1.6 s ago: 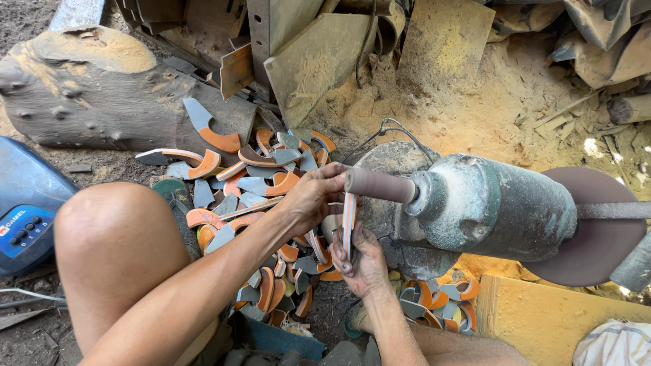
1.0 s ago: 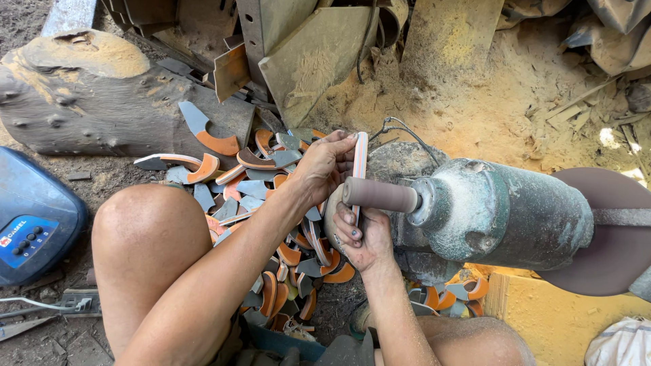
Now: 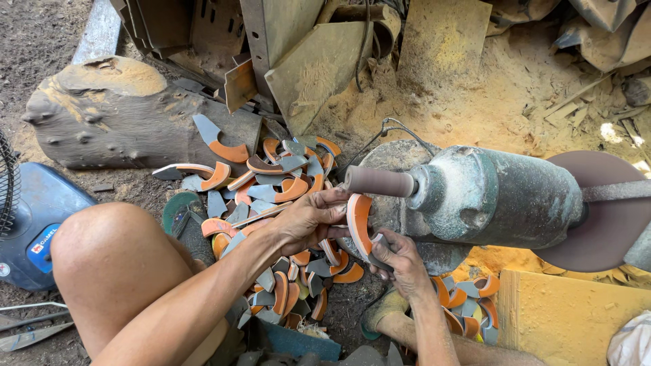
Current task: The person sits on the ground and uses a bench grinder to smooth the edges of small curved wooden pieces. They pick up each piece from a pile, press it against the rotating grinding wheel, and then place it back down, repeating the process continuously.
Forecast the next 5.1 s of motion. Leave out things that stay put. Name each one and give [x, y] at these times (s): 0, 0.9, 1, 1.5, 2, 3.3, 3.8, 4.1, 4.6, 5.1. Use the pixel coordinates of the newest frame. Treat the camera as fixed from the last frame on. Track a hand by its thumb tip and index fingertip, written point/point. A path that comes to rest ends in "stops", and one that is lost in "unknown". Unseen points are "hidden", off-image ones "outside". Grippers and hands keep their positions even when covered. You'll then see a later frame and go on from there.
curved orange and gray knife-shaped wooden piece: [361, 234] [361, 202] [360, 196] [363, 195] [360, 233] [352, 234] [354, 232] [350, 243] [356, 191] [368, 167]
left hand: [345, 207]/[362, 195] [352, 156]/[360, 155] [351, 148]/[360, 148] [353, 145]/[361, 140] [347, 203]/[359, 192] [353, 185]/[368, 183] [355, 184]/[369, 181] [347, 206]/[364, 199] [346, 184]/[359, 184] [359, 161]/[369, 162]
right hand: [376, 243]/[367, 240] [376, 203]/[362, 216] [374, 196]/[360, 204] [376, 196]/[365, 202] [377, 238]/[365, 242] [369, 202]/[351, 216] [370, 199]/[352, 211] [366, 224]/[342, 234] [339, 218]/[340, 223] [347, 192]/[342, 196]

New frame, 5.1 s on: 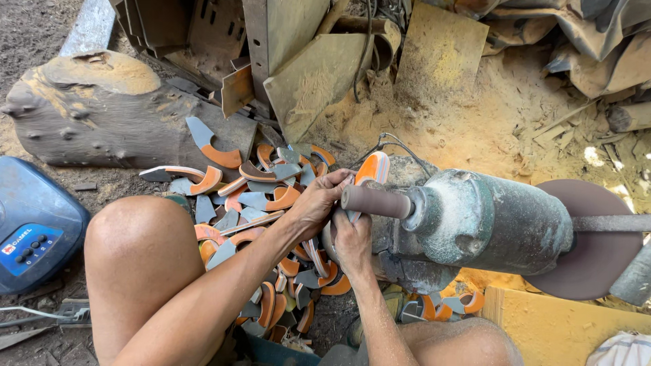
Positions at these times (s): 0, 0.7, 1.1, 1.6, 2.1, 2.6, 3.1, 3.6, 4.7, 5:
curved orange and gray knife-shaped wooden piece: [361, 185] [351, 215] [353, 214] [353, 223] [355, 219] [347, 246] [357, 213] [344, 243] [357, 213] [349, 229]
left hand: [353, 179]/[363, 180] [344, 208]/[352, 207] [346, 193]/[354, 188] [347, 204]/[355, 203] [346, 205]/[355, 200] [336, 229]/[349, 224] [351, 190]/[360, 181] [334, 222]/[345, 217] [349, 184]/[359, 182] [335, 207]/[340, 209]
right hand: [339, 209]/[333, 211] [334, 242]/[332, 252] [342, 237]/[356, 242] [345, 247]/[355, 248] [346, 242]/[358, 246] [350, 266]/[355, 268] [346, 231]/[355, 231] [354, 265]/[353, 261] [347, 233]/[346, 228] [357, 252]/[351, 245]

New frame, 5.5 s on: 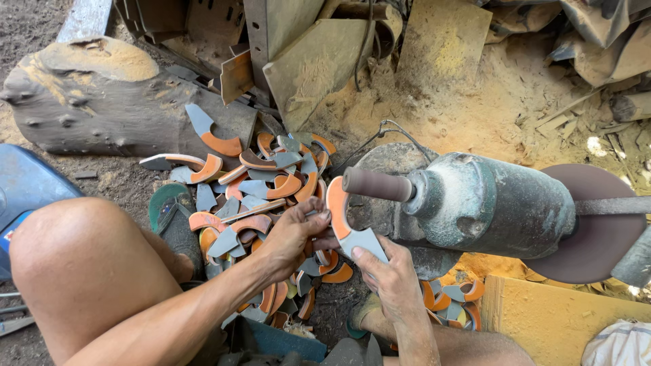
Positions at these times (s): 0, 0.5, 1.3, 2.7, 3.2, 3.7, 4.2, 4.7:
curved orange and gray knife-shaped wooden piece: [345, 230] [354, 198] [351, 210] [352, 197] [348, 198] [347, 217] [351, 192] [349, 194]
left hand: [328, 213]/[333, 213] [342, 178]/[350, 175] [341, 188]/[349, 188] [346, 138]/[357, 135] [351, 139]/[362, 141] [345, 160]/[356, 170] [336, 133]/[348, 133] [338, 137]/[350, 141]
right hand: [359, 252]/[351, 244] [358, 221]/[352, 222] [356, 233]/[353, 231] [362, 209]/[345, 197] [356, 213]/[342, 202] [358, 230]/[345, 224] [365, 203]/[353, 192] [363, 207]/[351, 198]

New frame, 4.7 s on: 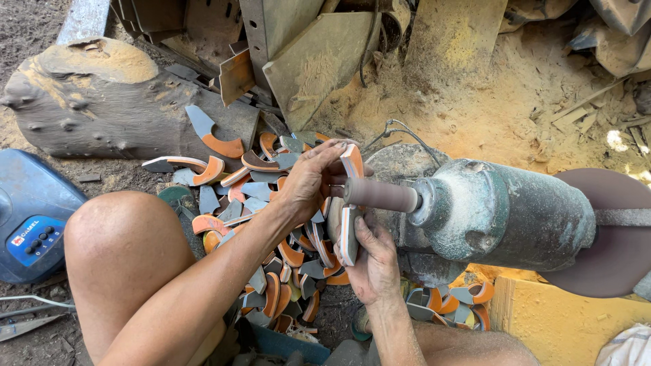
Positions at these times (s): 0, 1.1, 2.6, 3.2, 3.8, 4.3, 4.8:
curved orange and gray knife-shaped wooden piece: [350, 206] [347, 217] [343, 250] [342, 217] [367, 177] [363, 182] [341, 191]
left hand: [337, 146]/[350, 150] [345, 155]/[356, 168] [349, 201]/[363, 200] [336, 201]/[347, 200] [349, 181]/[363, 174] [346, 191]/[359, 189] [337, 193]/[349, 188]
right hand: [364, 221]/[352, 210] [358, 231]/[347, 222] [358, 229]/[335, 248] [321, 243]/[326, 251] [329, 202]/[332, 212] [328, 217]/[329, 224] [335, 224]/[345, 203]

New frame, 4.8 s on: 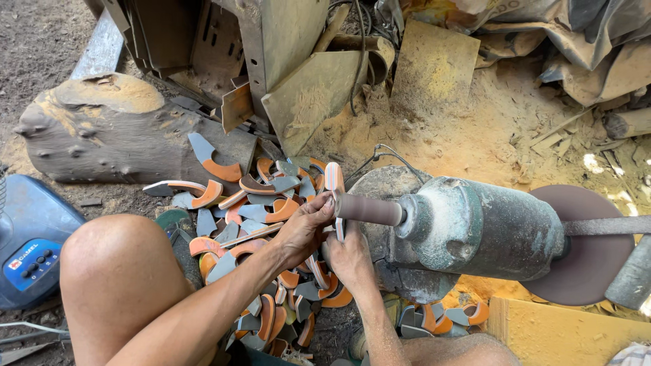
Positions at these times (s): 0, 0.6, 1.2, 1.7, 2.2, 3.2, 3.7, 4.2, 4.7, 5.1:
curved orange and gray knife-shaped wooden piece: [337, 200] [344, 190] [337, 229] [336, 230] [343, 218] [340, 224] [344, 231] [343, 215] [340, 239] [337, 248]
left hand: [333, 202]/[344, 197] [341, 194]/[350, 191] [317, 227]/[321, 221] [330, 207]/[335, 193] [339, 197]/[341, 184] [338, 202]/[343, 197] [342, 209]/[348, 193] [339, 188]/[346, 176] [341, 210]/[348, 194] [332, 225]/[343, 212]
right hand: [331, 232]/[341, 212] [338, 225]/[340, 227] [351, 239]/[354, 230] [315, 248]/[315, 256] [325, 227]/[327, 245] [321, 236]/[322, 251] [327, 244]/[328, 263] [325, 223]/[325, 237] [322, 246]/[324, 265] [323, 262]/[321, 280]

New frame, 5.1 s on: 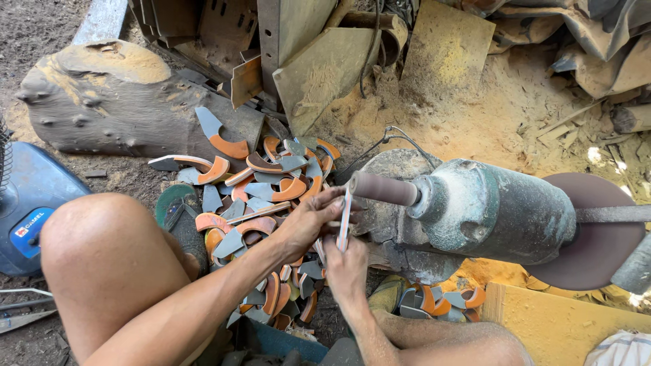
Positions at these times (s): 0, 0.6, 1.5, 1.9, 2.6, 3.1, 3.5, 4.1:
curved orange and gray knife-shaped wooden piece: [344, 226] [356, 193] [351, 192] [348, 230] [343, 244] [350, 210] [349, 217] [344, 243]
left hand: [340, 203]/[351, 191] [355, 167]/[361, 156] [349, 170]/[352, 156] [351, 208]/[356, 194] [346, 194]/[358, 187] [352, 161]/[359, 154] [352, 169]/[361, 163] [352, 199]/[363, 191]
right hand: [329, 239]/[326, 256] [346, 204]/[342, 213] [335, 200]/[336, 210] [330, 239]/[329, 246] [350, 216]/[340, 224] [359, 184]/[345, 186] [357, 196]/[345, 199] [361, 219]/[341, 227]

